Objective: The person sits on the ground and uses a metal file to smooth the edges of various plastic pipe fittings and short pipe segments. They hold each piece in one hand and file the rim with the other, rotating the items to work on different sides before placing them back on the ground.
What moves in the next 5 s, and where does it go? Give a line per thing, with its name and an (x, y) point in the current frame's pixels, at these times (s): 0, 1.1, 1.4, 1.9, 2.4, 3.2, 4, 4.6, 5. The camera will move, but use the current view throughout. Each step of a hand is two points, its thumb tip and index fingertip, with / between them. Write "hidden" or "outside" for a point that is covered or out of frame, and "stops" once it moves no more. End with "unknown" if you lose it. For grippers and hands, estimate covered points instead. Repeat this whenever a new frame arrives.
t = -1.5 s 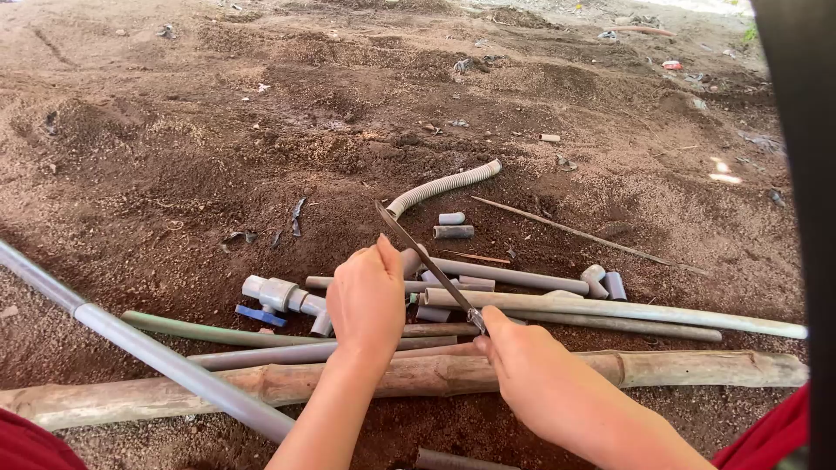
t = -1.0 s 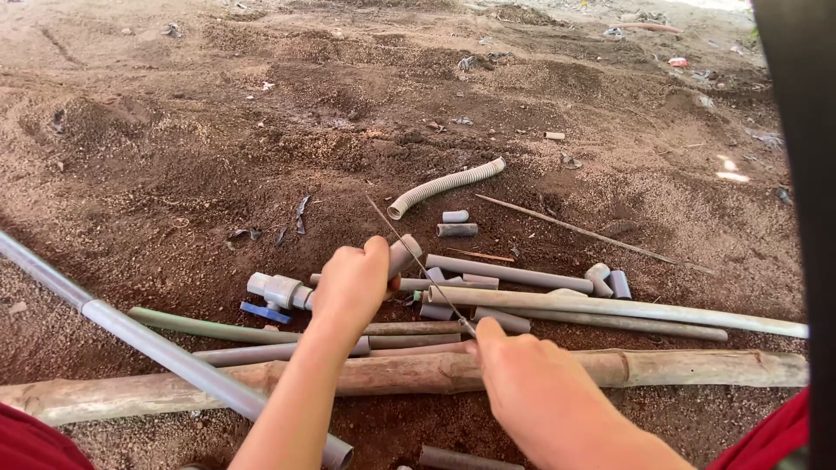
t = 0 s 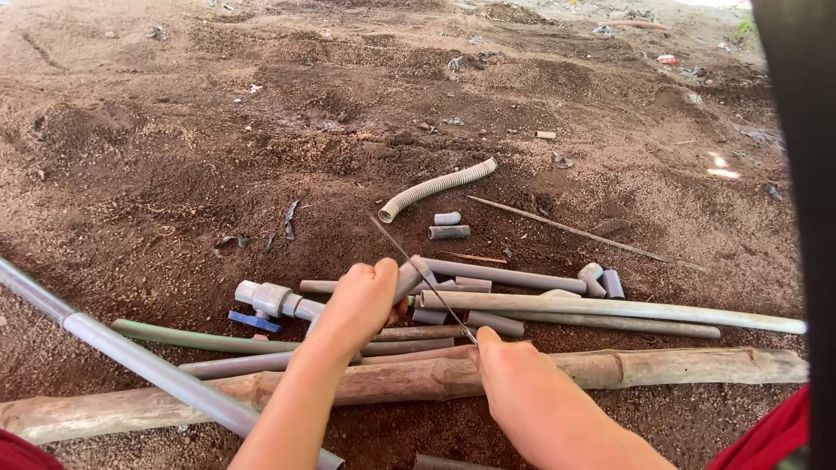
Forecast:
long metal saw blade with taped handle: (438, 295) (438, 298) (435, 291) (444, 283) (421, 267) (430, 270) (427, 274) (436, 287) (441, 291)
short gray PVC pipe segment: (408, 277) (427, 302) (427, 302) (430, 294) (414, 282) (415, 270) (417, 289) (429, 297) (435, 299)
left hand: (386, 264)/(402, 311) (405, 289)/(399, 322) (412, 285)/(432, 327) (413, 280)/(432, 321) (406, 271)/(412, 305) (386, 260)/(414, 304) (397, 283)/(420, 313) (405, 288)/(421, 332) (408, 288)/(425, 329)
right hand: (477, 358)/(487, 373) (465, 353)/(473, 380) (468, 336)/(484, 358) (476, 337)/(494, 363) (479, 333)/(483, 320) (487, 344)/(480, 307) (491, 343)/(486, 320) (493, 352)/(489, 342) (483, 353)/(482, 341)

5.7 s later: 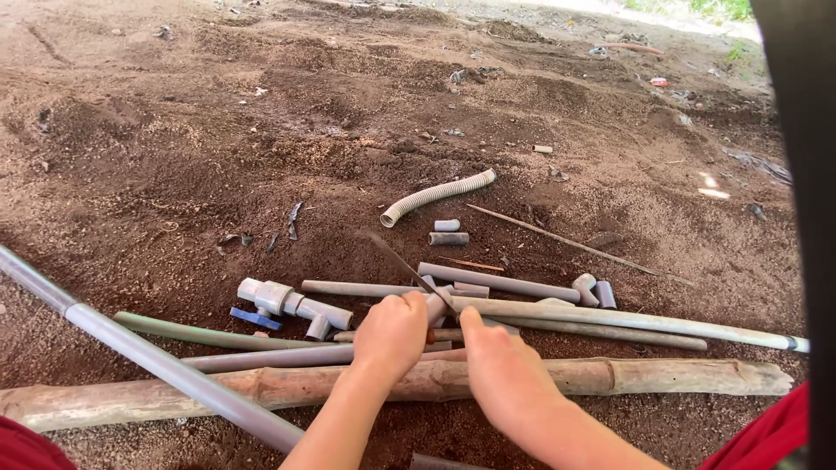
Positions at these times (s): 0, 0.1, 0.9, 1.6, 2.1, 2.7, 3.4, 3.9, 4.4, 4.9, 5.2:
long metal saw blade with taped handle: (435, 291) (431, 293) (428, 273) (401, 277) (412, 264) (421, 271) (425, 275) (429, 259) (426, 261) (424, 272) (416, 267)
short gray PVC pipe segment: (434, 308) (431, 315) (429, 299) (405, 296) (420, 286) (424, 292) (425, 296) (424, 281) (425, 278) (415, 283) (422, 299)
left hand: (413, 297)/(426, 336) (412, 300)/(429, 346) (410, 280)/(434, 320) (433, 326)/(417, 349) (434, 313)/(419, 336) (416, 319)/(401, 323) (421, 331)/(405, 334) (431, 307)/(415, 313) (403, 256)/(393, 299) (388, 269)/(400, 311) (404, 273)/(389, 310)
right hand: (479, 350)/(475, 339) (478, 354)/(472, 344) (486, 335)/(480, 315) (462, 343)/(458, 311) (475, 330)/(470, 298) (457, 335)/(464, 325) (473, 331)/(476, 328) (466, 310)/(478, 313) (463, 343)/(462, 328) (449, 323)/(433, 333) (445, 325)/(437, 323)

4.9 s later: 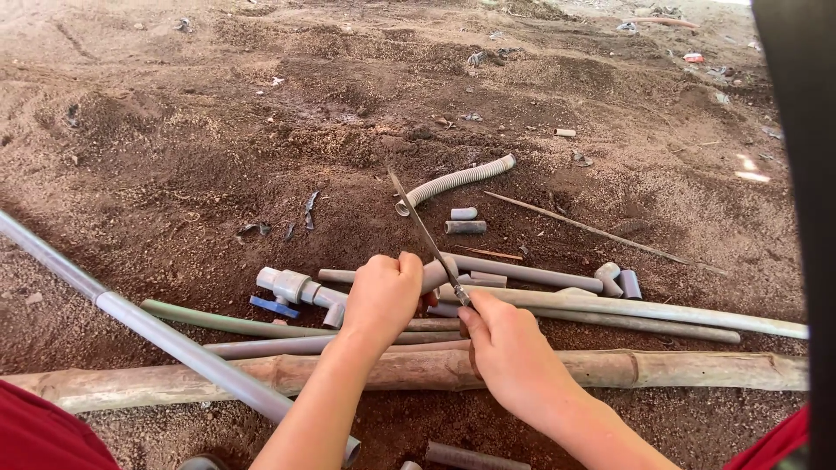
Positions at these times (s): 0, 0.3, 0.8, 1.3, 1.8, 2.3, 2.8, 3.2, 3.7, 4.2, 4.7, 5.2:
long metal saw blade with taped handle: (443, 262) (435, 258) (516, 259) (517, 253) (521, 257) (554, 264) (551, 253) (531, 246) (503, 309) (432, 369) stops
short gray PVC pipe segment: (434, 274) (441, 290) (461, 294) (485, 308) (492, 322) (473, 308) (475, 280) (478, 298) (416, 326) (390, 343) (392, 347) (395, 352)
left hand: (407, 259)/(419, 302) (423, 264)/(408, 301) (437, 267)/(424, 304) (472, 289)/(498, 338) (476, 301)/(499, 352) (471, 278)/(498, 319) (468, 269)/(475, 269) (476, 292)/(480, 291) (411, 311)/(410, 319) (388, 354)/(377, 344) (384, 354)/(376, 351) (386, 360)/(380, 347)
right hand: (469, 315)/(452, 325) (465, 317)/(457, 314) (490, 282)/(482, 311) (500, 285)/(479, 290) (505, 298)/(496, 315) (523, 287)/(506, 301) (521, 275)/(504, 277) (509, 301)/(509, 306) (484, 339)/(476, 355) (460, 411)/(432, 362) (461, 418)/(424, 369) (465, 415)/(434, 367)

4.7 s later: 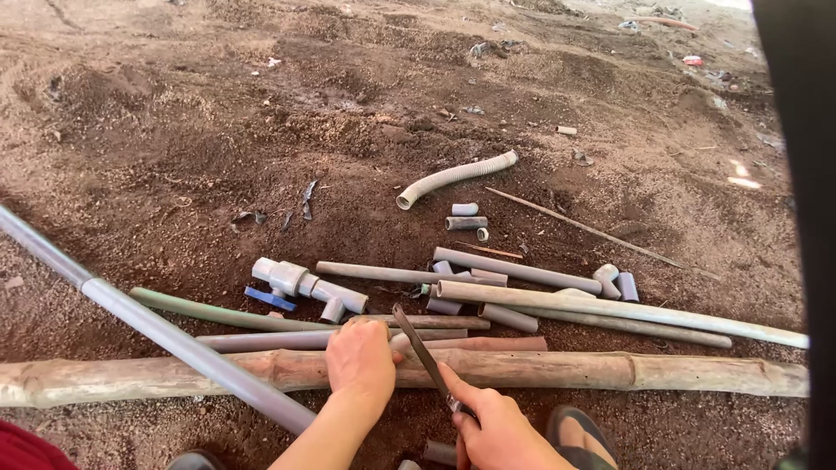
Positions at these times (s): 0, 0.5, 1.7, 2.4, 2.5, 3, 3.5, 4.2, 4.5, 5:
long metal saw blade with taped handle: (438, 377) (438, 376) (440, 377) (465, 339) (483, 311) (515, 290) (496, 285) (459, 302) (465, 301) (456, 315)
short gray PVC pipe segment: (398, 346) (402, 351) (402, 351) (393, 308) (405, 282) (431, 208) (400, 164) (355, 206) (371, 223) (389, 212)
left hand: (390, 352)/(383, 349) (392, 359)/(386, 345) (395, 362)/(387, 351) (387, 310)/(386, 304) (396, 276)/(403, 267) (401, 189)/(419, 204) (377, 115)/(387, 151) (343, 164)/(342, 199) (383, 187)/(366, 209) (376, 179)/(378, 196)
right hand: (469, 423)/(432, 371) (473, 419)/(441, 369) (476, 420)/(442, 374) (492, 391)/(469, 331) (499, 357)/(500, 281) (527, 326)/(503, 333) (519, 355)/(506, 338) (502, 366)/(486, 345) (510, 353)/(502, 338) (485, 349)/(468, 381)

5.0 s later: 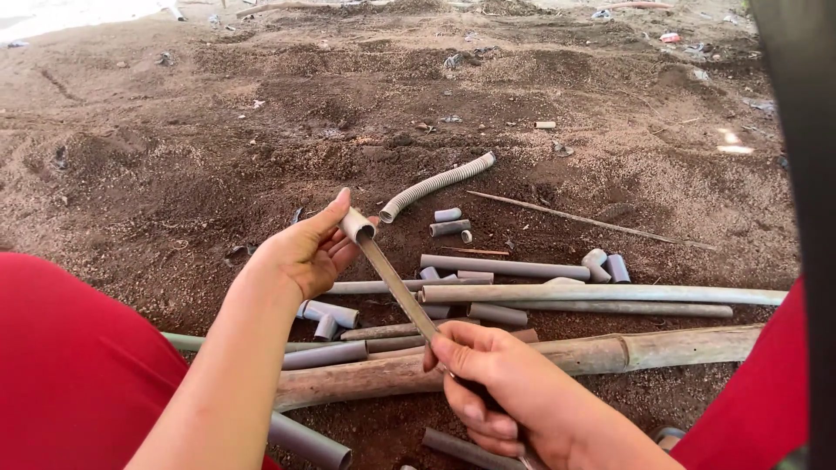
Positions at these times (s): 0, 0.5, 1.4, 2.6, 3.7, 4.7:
long metal saw blade with taped handle: (413, 308) (426, 303) (432, 284) (449, 280) (440, 286) (447, 294)
short gray PVC pipe segment: (355, 225) (362, 240) (345, 223) (395, 215) (391, 214) (403, 234)
left hand: (339, 196)/(344, 211) (347, 210)/(353, 218) (314, 175)/(344, 177) (392, 203)/(399, 218) (384, 196)/(398, 192) (393, 220)/(402, 224)
right hand: (441, 336)/(429, 366) (448, 337)/(454, 368) (462, 322)/(470, 334) (464, 312)/(467, 347) (450, 317)/(444, 362) (455, 322)/(453, 369)

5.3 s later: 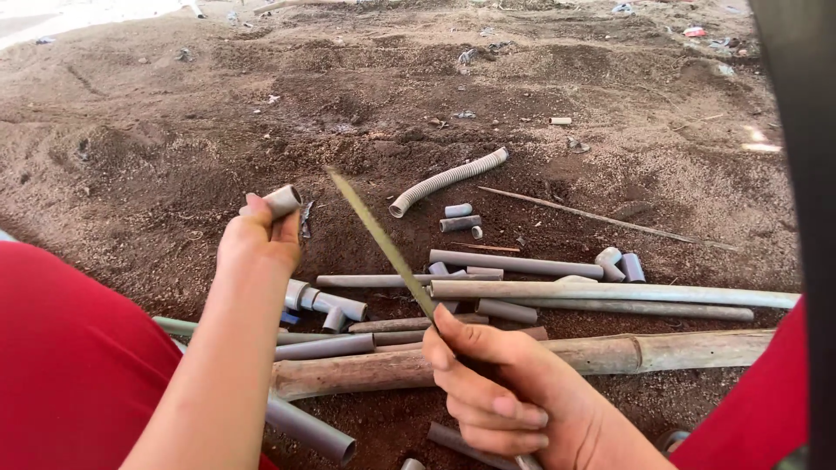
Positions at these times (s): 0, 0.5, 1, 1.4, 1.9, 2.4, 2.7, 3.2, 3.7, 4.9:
long metal saw blade with taped handle: (411, 282) (444, 252) (408, 261) (417, 258) (444, 254) (483, 250) (419, 253) (454, 251) (424, 256) (437, 247)
short gray PVC pipe segment: (276, 205) (390, 214) (369, 219) (382, 231) (427, 263) (427, 249) (387, 222) (440, 249) (381, 217) (396, 213)
left hand: (249, 199)/(254, 196) (364, 205)/(383, 213) (338, 212)/(383, 231) (350, 223)/(387, 251) (400, 251)/(429, 285) (407, 234)/(440, 251) (366, 212)/(398, 229) (413, 227)/(437, 263) (359, 205)/(390, 224) (376, 193)/(413, 205)
right hand: (454, 310)/(446, 362) (458, 309)/(453, 297) (437, 330)/(443, 315) (444, 330)/(457, 345) (465, 314)/(471, 336) (492, 302)/(493, 327) (448, 321)/(453, 331) (472, 316)/(470, 323) (452, 323)/(453, 347) (453, 312)/(451, 350)

